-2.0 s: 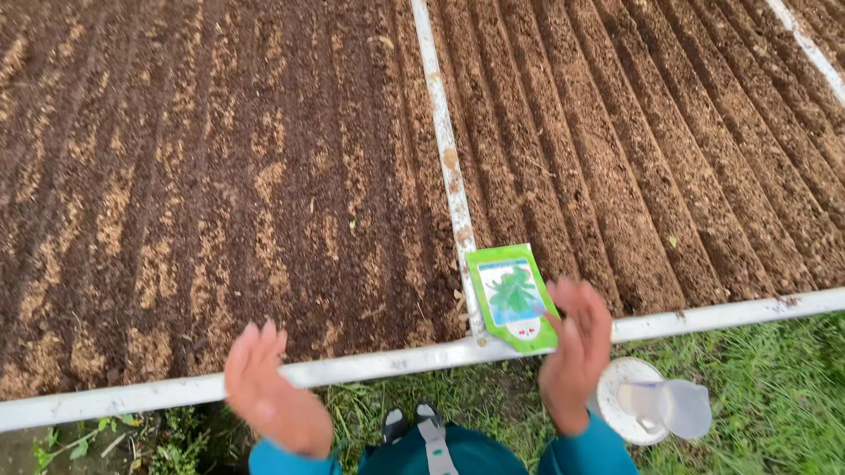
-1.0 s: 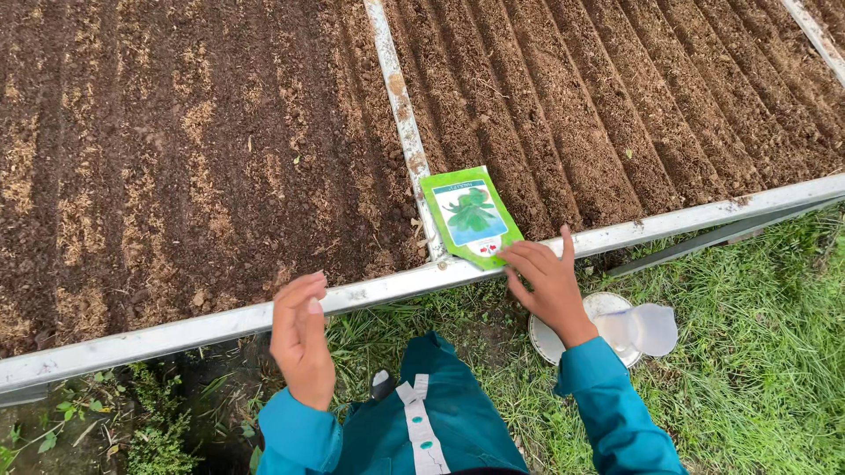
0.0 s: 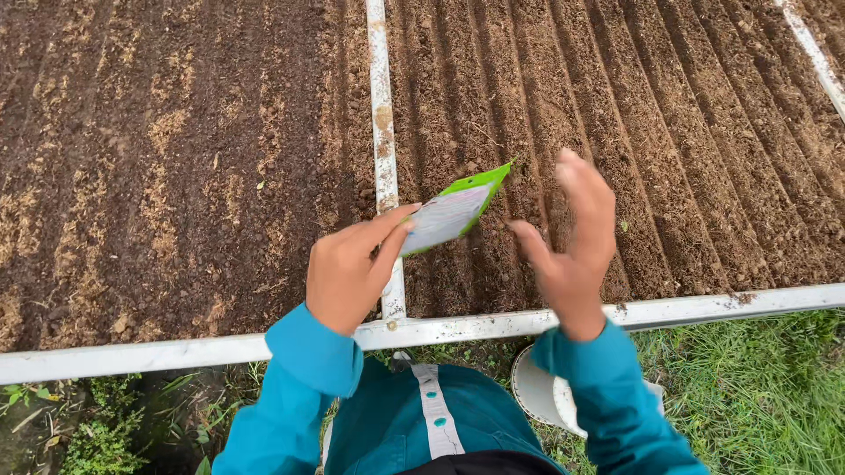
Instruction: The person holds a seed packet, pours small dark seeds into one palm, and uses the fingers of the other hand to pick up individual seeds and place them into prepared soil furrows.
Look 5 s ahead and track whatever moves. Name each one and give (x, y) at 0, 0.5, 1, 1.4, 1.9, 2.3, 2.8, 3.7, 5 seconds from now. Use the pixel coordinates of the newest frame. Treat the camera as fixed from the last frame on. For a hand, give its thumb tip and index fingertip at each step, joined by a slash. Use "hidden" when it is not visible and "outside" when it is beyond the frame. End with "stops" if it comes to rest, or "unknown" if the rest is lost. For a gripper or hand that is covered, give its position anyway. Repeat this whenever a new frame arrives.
green seed packet: (449, 214) (420, 221) (420, 213) (400, 220) (403, 209) (405, 202) (419, 202) (423, 217) (621, 252)
pile of small dark seeds: hidden hidden hidden hidden hidden (320, 263) (324, 256) (340, 245) (545, 252)
left hand: (405, 228)/(416, 209) (367, 218)/(376, 197) (304, 237)/(326, 188) (228, 205)/(289, 161) (274, 207)/(313, 178) (282, 207)/(316, 178) (269, 204)/(308, 168) (293, 195)/(334, 154) (538, 207)/(571, 194)
right hand: (515, 214)/(544, 176) (456, 259)/(451, 239) (436, 240)/(421, 215) (436, 217)/(435, 188) (438, 188)/(437, 169) (440, 182)/(438, 163) (451, 180)/(454, 160) (422, 229)/(422, 201) (630, 268)/(626, 248)

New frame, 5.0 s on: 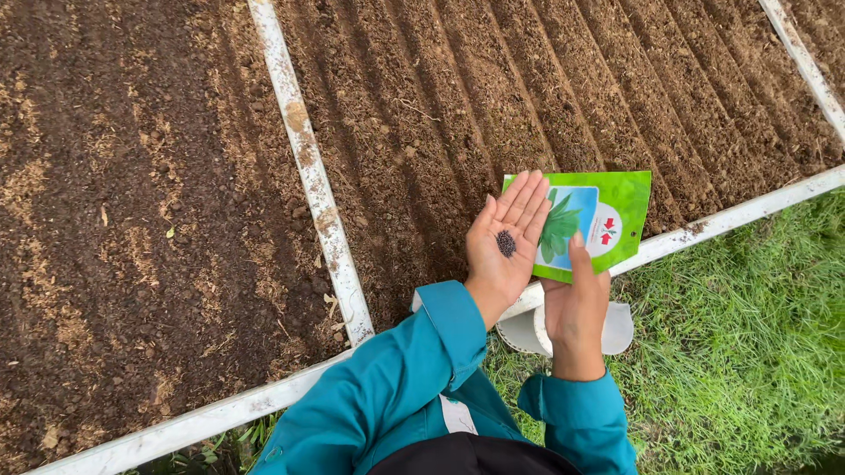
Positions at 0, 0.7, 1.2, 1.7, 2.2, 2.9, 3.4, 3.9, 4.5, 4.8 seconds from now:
green seed packet: (581, 222) (565, 239) stops
pile of small dark seeds: (506, 243) (416, 278) (305, 377) (257, 400) (275, 385) (206, 417) (166, 433) (175, 429) (185, 422) (190, 417)
left hand: (490, 196)/(521, 174) (393, 220)/(429, 184) (274, 323)/(319, 269) (218, 353)/(261, 297) (246, 344)/(288, 299) (169, 386)/(191, 338) (121, 408)/(132, 358) (132, 404)/(145, 353) (145, 391)/(160, 343) (150, 387)/(167, 338)
right hand: (593, 245)/(586, 220) (616, 285)/(643, 274) (327, 390)/(309, 353) (259, 412)/(257, 401) (260, 394)/(270, 392) (257, 350)/(258, 348) (300, 357)/(302, 353) (295, 346)/(300, 340) (292, 330)/(293, 325) (288, 323)/(289, 317)

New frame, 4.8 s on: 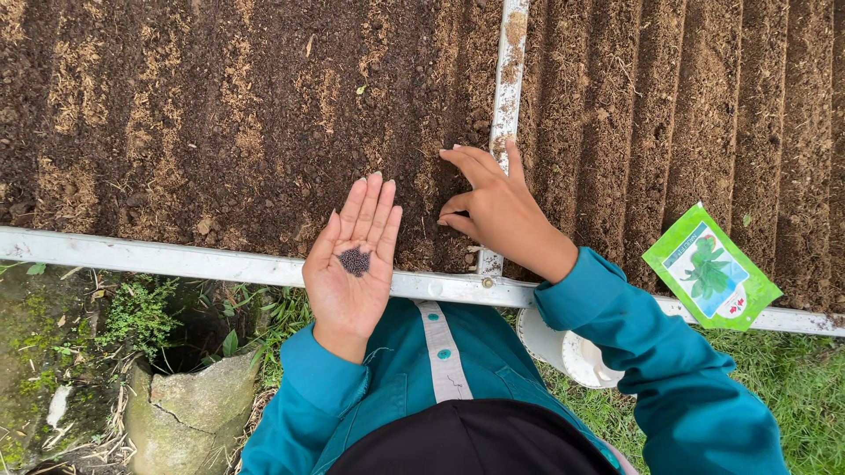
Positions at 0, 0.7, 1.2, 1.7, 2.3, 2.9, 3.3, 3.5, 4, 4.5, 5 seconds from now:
pile of small dark seeds: (354, 261) (369, 255) (405, 241) (399, 240) (411, 228) (342, 212) (348, 210) (353, 208) (358, 207) (362, 204) (379, 196)
left hand: (335, 218)/(361, 182) (352, 209)/(382, 176) (389, 190)/(425, 157) (392, 189)/(428, 155) (397, 176)/(433, 147) (314, 165)/(339, 125) (319, 163)/(346, 123) (325, 161)/(351, 121) (331, 158)/(358, 120) (335, 155)/(361, 116) (354, 146)/(384, 110)
right hand: (446, 221)/(448, 216) (448, 202)/(450, 197) (414, 244)/(408, 216) (410, 244)/(409, 236) (423, 220)/(423, 210) (450, 204)/(451, 199) (453, 186)/(455, 183) (455, 179)/(456, 173) (448, 163)/(453, 156) (453, 142)/(455, 137) (463, 125)/(462, 124)

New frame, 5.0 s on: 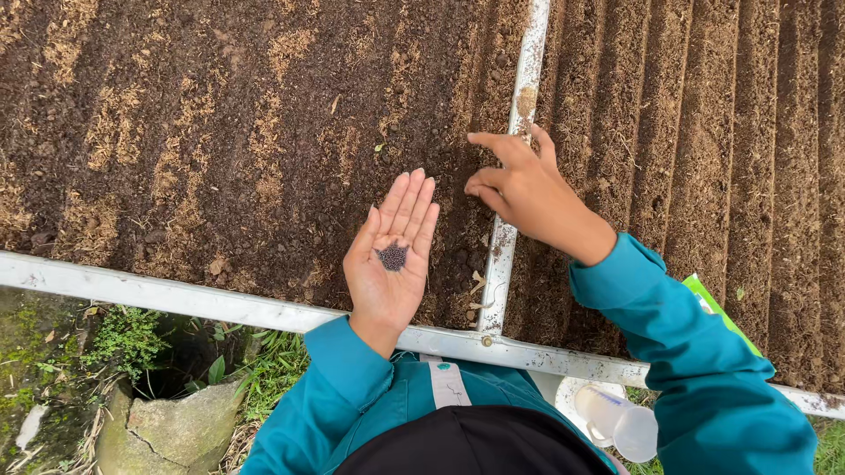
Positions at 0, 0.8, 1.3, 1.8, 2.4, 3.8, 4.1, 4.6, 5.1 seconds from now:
pile of small dark seeds: (392, 256) (399, 257) (407, 260) (378, 250) (374, 249) (375, 244) (382, 243) (401, 237) (394, 235)
left hand: (373, 208)/(403, 176) (383, 206)/(414, 175) (393, 204)/(426, 176) (357, 203)/(382, 170) (352, 203)/(376, 169) (350, 197)/(376, 161) (359, 194)/(386, 160) (375, 181)/(408, 149) (374, 180)/(406, 147)
right hand: (476, 192)/(475, 190) (407, 267)/(406, 255) (411, 255)/(413, 248) (469, 217)/(470, 215) (470, 194)/(472, 192) (477, 145)/(479, 144) (479, 128)/(479, 123) (406, 251)/(395, 224) (401, 240)/(401, 232)

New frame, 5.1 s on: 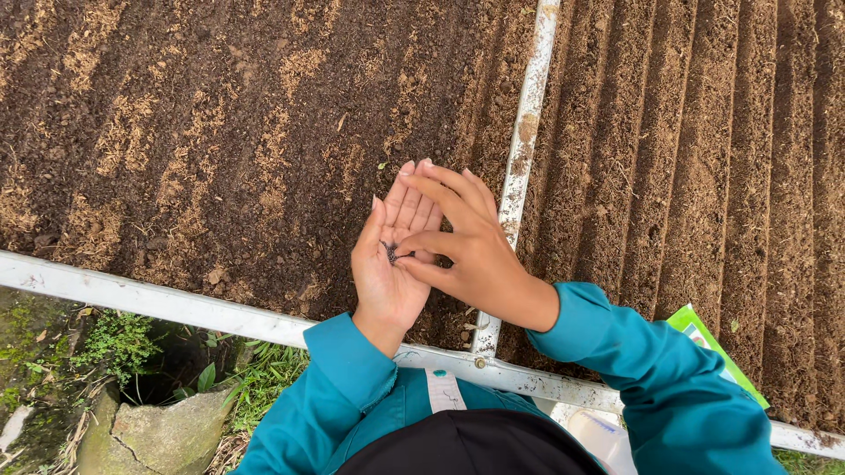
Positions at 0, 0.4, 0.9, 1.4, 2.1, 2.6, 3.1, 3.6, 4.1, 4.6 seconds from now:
pile of small dark seeds: (392, 252) (399, 250) (399, 250) (390, 249) (398, 255) (397, 254) (404, 247) (419, 224) (429, 218) (440, 205)
left hand: (375, 198)/(408, 167) (384, 198)/(418, 171) (381, 198)/(412, 167) (372, 198)/(400, 166) (374, 201)/(408, 169) (374, 199)/(405, 167) (382, 193)/(412, 162) (399, 170)/(430, 134) (409, 157)/(441, 126) (429, 151)/(458, 122)
right hand: (398, 258)/(399, 250) (404, 251)/(406, 246) (469, 176)/(467, 174) (478, 181)/(477, 176) (484, 146)/(486, 149) (485, 125)/(487, 124) (491, 100)/(492, 100) (475, 129)/(468, 118) (440, 227)/(438, 214) (452, 212)/(454, 205)

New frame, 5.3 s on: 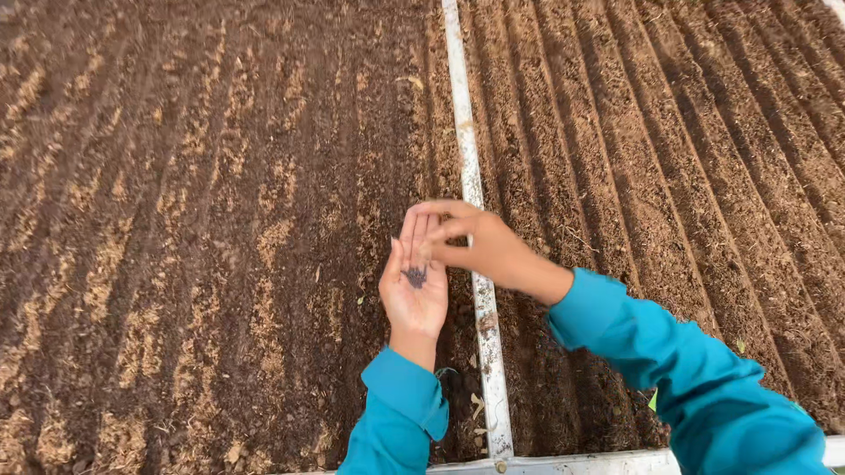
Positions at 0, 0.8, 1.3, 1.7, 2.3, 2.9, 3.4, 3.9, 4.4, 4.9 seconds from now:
pile of small dark seeds: (416, 276) (354, 265) (357, 262) (358, 266) (360, 265) (369, 256) (374, 262) (368, 260) (374, 261) (396, 257)
left hand: (391, 242)/(409, 214) (328, 238)/(341, 209) (333, 235)/(347, 211) (335, 238)/(347, 213) (336, 238)/(349, 213) (346, 227)/(362, 201) (351, 227)/(369, 203) (350, 227)/(368, 203) (356, 230)/(375, 204) (374, 228)/(394, 206)
right hand: (421, 254)/(421, 252) (435, 203)/(433, 204) (431, 185)/(434, 188) (431, 171)/(432, 173) (431, 158)/(431, 159) (409, 125)/(406, 125) (379, 272)/(370, 260) (374, 262)/(371, 259) (377, 264)/(376, 257) (392, 222)/(396, 231)

